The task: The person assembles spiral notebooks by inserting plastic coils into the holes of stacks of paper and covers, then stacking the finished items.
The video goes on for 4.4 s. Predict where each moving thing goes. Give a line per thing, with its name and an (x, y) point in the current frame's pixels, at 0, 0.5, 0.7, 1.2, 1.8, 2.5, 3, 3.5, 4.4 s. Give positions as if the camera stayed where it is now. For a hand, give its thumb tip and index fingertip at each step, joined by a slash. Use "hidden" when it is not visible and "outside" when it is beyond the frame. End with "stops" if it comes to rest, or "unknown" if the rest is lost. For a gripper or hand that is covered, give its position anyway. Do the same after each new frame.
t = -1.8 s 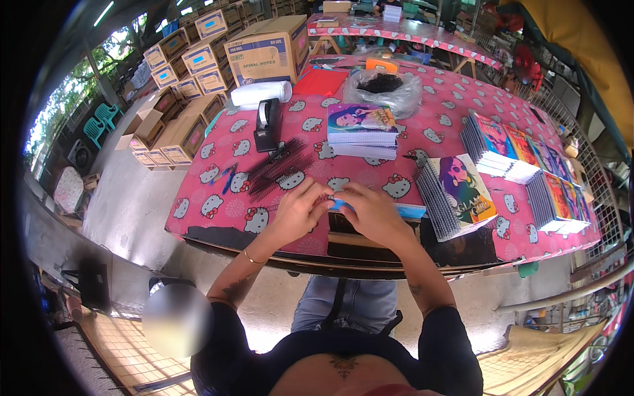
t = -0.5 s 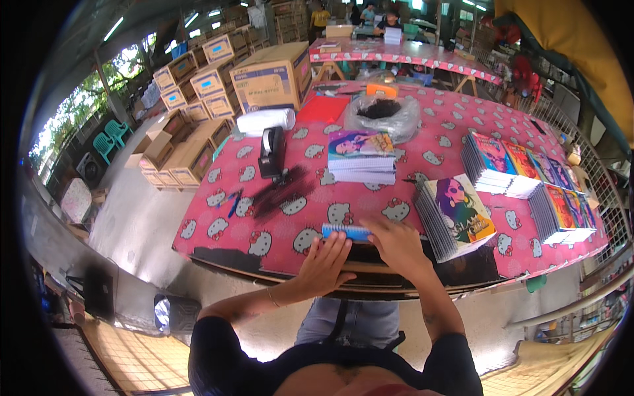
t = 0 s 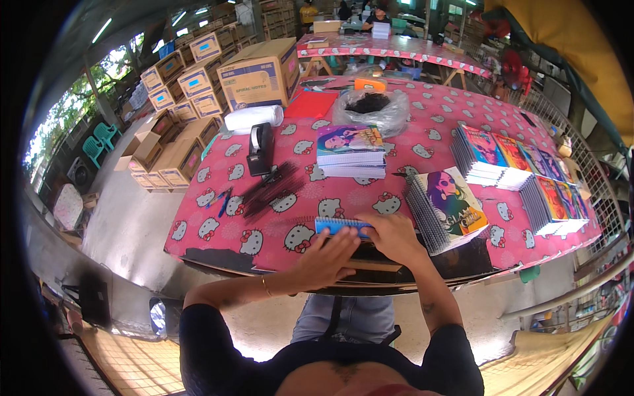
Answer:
purple and blue illustrated notebook: (361, 229) (360, 236) (359, 230) (346, 230) (343, 229) (361, 218) (491, 170) (459, 205) (453, 202)
black plastic spiral coil: (332, 220) (348, 229) (351, 223) (347, 223) (345, 223) (360, 198) (520, 157) (482, 195) (476, 195)
left hand: (353, 258)/(351, 222) (362, 254)/(368, 215) (367, 249)/(373, 209) (369, 262)/(374, 227) (378, 251)/(380, 222) (358, 206)/(361, 195) (471, 143)/(469, 126) (439, 222)/(445, 203) (442, 214)/(419, 210)
right hand: (365, 232)/(360, 217) (384, 238)/(398, 203) (382, 238)/(391, 216) (376, 246)/(373, 233) (378, 243)/(378, 234) (443, 221)/(457, 205) (503, 200)/(505, 188) (492, 215)/(496, 206) (476, 201)/(465, 206)

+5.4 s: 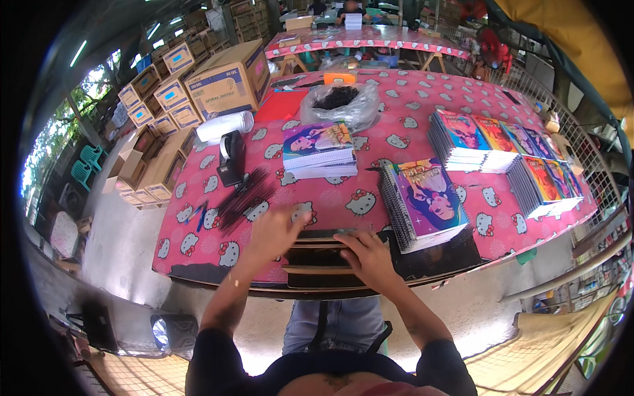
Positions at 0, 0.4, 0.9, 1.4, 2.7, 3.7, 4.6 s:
purple and blue illustrated notebook: (318, 139) (318, 141) (322, 183) (341, 227) (329, 237) stops
left hand: (303, 216)/(298, 209) (313, 163)/(315, 152) (300, 179)/(305, 170) (316, 219)/(326, 206) (247, 201)/(246, 197) (270, 231)/(270, 222) (275, 233)/(272, 229)
right hand: (343, 257)/(342, 233) (344, 248)/(339, 232) (350, 238)/(376, 207) (357, 246)/(361, 237) (352, 246)/(360, 232) (288, 236)/(287, 222) (288, 230)/(289, 226)

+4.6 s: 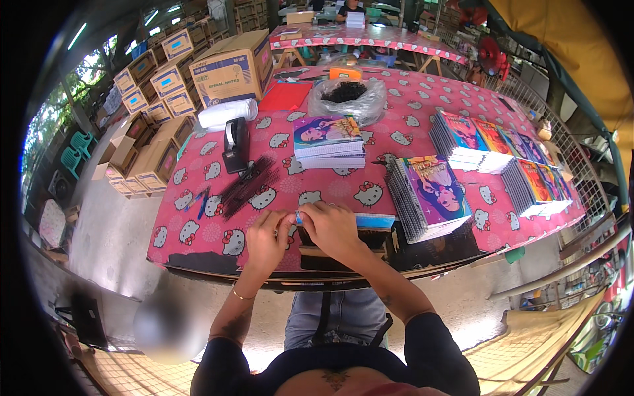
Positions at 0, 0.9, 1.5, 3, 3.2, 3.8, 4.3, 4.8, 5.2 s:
purple and blue illustrated notebook: (345, 221) (345, 220) (346, 221) (336, 220) (338, 222) (328, 223) (320, 221) stops
black plastic spiral coil: (279, 215) (280, 212) (284, 211) (292, 209) (308, 213) (316, 216) (315, 215) (320, 212) (320, 214)
left hand: (290, 219)/(287, 215) (293, 218)/(291, 209) (303, 218)/(297, 204) (325, 240)/(311, 205) (327, 228)/(315, 194) (338, 243)/(332, 204) (347, 253)/(353, 214) (358, 242)/(355, 205) (354, 225)/(353, 216)
right hand: (304, 216)/(305, 212) (304, 217)/(305, 213) (324, 220)/(320, 210) (339, 225)/(332, 211) (336, 226)/(331, 208) (350, 228)/(354, 215) (351, 232)/(346, 223) (350, 230)/(346, 223) (368, 221)/(367, 217)

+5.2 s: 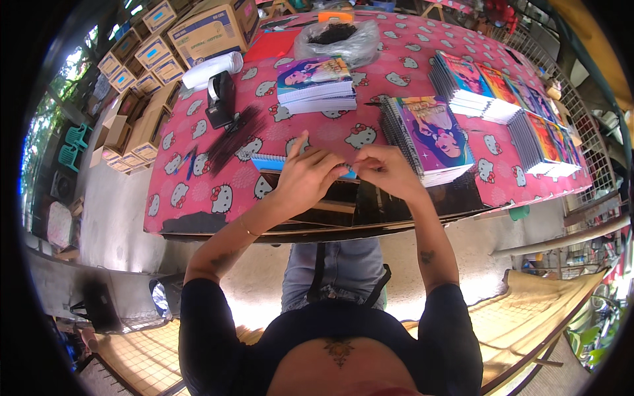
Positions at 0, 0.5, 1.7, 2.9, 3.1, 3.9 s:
purple and blue illustrated notebook: (304, 166) (417, 73) (435, 134) stops
purple and blue illustrated notebook: (314, 73) (314, 73) (349, 138) (326, 174) (327, 176) (313, 176)
black plastic spiral coil: (304, 160) (377, 42) (407, 139) stops
left hand: (340, 171)/(338, 161) (376, 100)/(390, 87) (314, 112)/(324, 98) (261, 151)/(255, 139) (251, 133)/(246, 130) (243, 136)/(243, 120)
right hand: (356, 166)/(355, 162) (461, 163)/(479, 143) (367, 166)/(379, 139) (345, 187)/(354, 170) (350, 188)/(359, 171) (338, 189)/(346, 170)

